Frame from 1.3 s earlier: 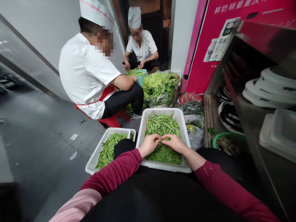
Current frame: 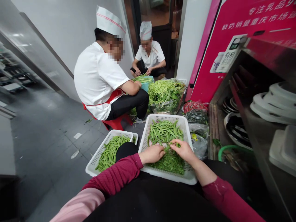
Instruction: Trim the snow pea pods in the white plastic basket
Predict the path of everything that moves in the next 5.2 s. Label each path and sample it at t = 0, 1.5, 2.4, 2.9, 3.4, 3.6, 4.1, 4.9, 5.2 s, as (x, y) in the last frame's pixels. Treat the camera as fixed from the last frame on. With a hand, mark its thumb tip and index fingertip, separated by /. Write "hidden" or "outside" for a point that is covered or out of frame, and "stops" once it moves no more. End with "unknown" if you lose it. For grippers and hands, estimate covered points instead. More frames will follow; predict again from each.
bunch of green snow pea pods: (175, 145) (176, 151) (178, 154) (180, 156) (174, 148) (187, 138) (178, 137) (181, 142) (176, 143)
left hand: (163, 152)/(164, 152) (169, 149)/(166, 151) (166, 150)/(162, 149) (165, 150)/(166, 147) (167, 147)/(168, 155) (159, 155)/(162, 153) (164, 132)/(167, 130) (158, 151)/(158, 150) (167, 149)/(168, 150)

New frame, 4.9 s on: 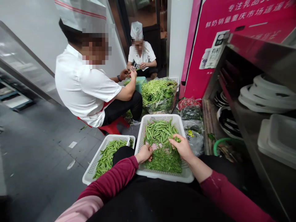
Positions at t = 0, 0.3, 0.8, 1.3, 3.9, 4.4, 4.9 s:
bunch of green snow pea pods: (175, 141) (171, 143) (168, 146) (179, 139) hidden hidden hidden
left hand: (155, 152)/(155, 152) (163, 150)/(163, 151) (161, 143)/(161, 149) (162, 141)/(163, 140) (165, 155)/(166, 156) (165, 157)/(165, 157) (164, 148)/(163, 149)
right hand: (169, 139)/(171, 140) (167, 140)/(168, 139) (162, 147)/(166, 148) (177, 131)/(178, 130) unknown

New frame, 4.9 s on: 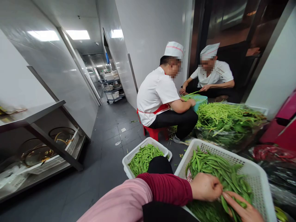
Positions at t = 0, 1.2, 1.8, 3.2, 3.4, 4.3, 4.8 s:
bunch of green snow pea pods: hidden (264, 198) (251, 199) (246, 195) (243, 190) (272, 201) (252, 195)
left hand: (221, 189)/(218, 190) (207, 177)/(208, 178) (209, 177)/(208, 178) (221, 189)/(221, 193) (214, 186)/(210, 187) (221, 194)/(217, 192) (223, 193)/(217, 192)

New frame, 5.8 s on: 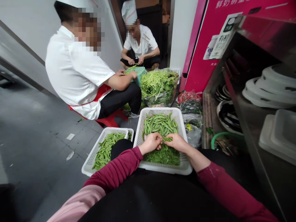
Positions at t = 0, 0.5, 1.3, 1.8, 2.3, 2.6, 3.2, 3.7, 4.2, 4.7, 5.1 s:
bunch of green snow pea pods: (169, 139) (168, 139) (170, 137) (181, 131) (178, 133) (173, 136) (170, 135) (173, 135) (166, 141) (183, 130) (174, 128)
left hand: (163, 139)/(162, 140) (162, 144)/(162, 144) (159, 152)/(156, 155) (159, 147)/(161, 148) (161, 134)/(160, 135) (163, 141)/(162, 140) (163, 137)/(163, 140) (160, 145)/(160, 141) (161, 143)/(158, 146) (155, 142)/(157, 139) (158, 136)/(157, 137)
right hand: (165, 142)/(164, 140) (164, 140)/(164, 138) (167, 141)/(165, 136) (177, 125)/(177, 126) (172, 127)/(174, 127) (166, 132)/(168, 131) (165, 138)/(165, 136) (167, 134)/(167, 131) (164, 144)/(161, 140) (180, 123)/(181, 122) (169, 131)/(169, 128)

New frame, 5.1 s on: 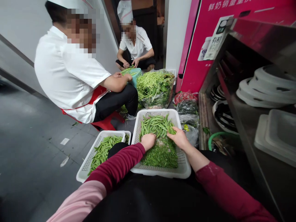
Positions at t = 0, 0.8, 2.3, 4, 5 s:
bunch of green snow pea pods: (172, 131) (170, 139) (174, 136) (170, 142) (140, 142)
left hand: (156, 139)/(154, 140) (154, 151)/(155, 151) (158, 141)/(157, 142) (164, 155)/(163, 149) (161, 154)/(163, 157)
right hand: (167, 134)/(167, 131) (164, 138)/(164, 134) (169, 131)/(171, 130) (165, 141)/(166, 135) unknown

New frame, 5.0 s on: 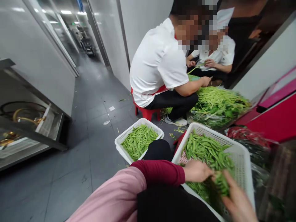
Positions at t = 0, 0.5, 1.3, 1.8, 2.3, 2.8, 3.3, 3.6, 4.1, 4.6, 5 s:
bunch of green snow pea pods: (193, 149) (177, 140) hidden hidden hidden hidden hidden hidden hidden hidden hidden
single green snow pea pod: hidden hidden hidden (227, 163) (212, 161) (210, 169) (216, 173) (233, 173) (274, 173) (244, 169) (225, 167)
left hand: (213, 177)/(210, 181) (205, 198)/(201, 195) (186, 171)/(188, 174) (208, 162)/(205, 162) (210, 162)/(209, 162) (203, 172)/(202, 173) (212, 177)/(206, 178) (214, 177)/(209, 175) (202, 164)/(203, 163) (203, 160)/(200, 158) (208, 167)/(206, 167)

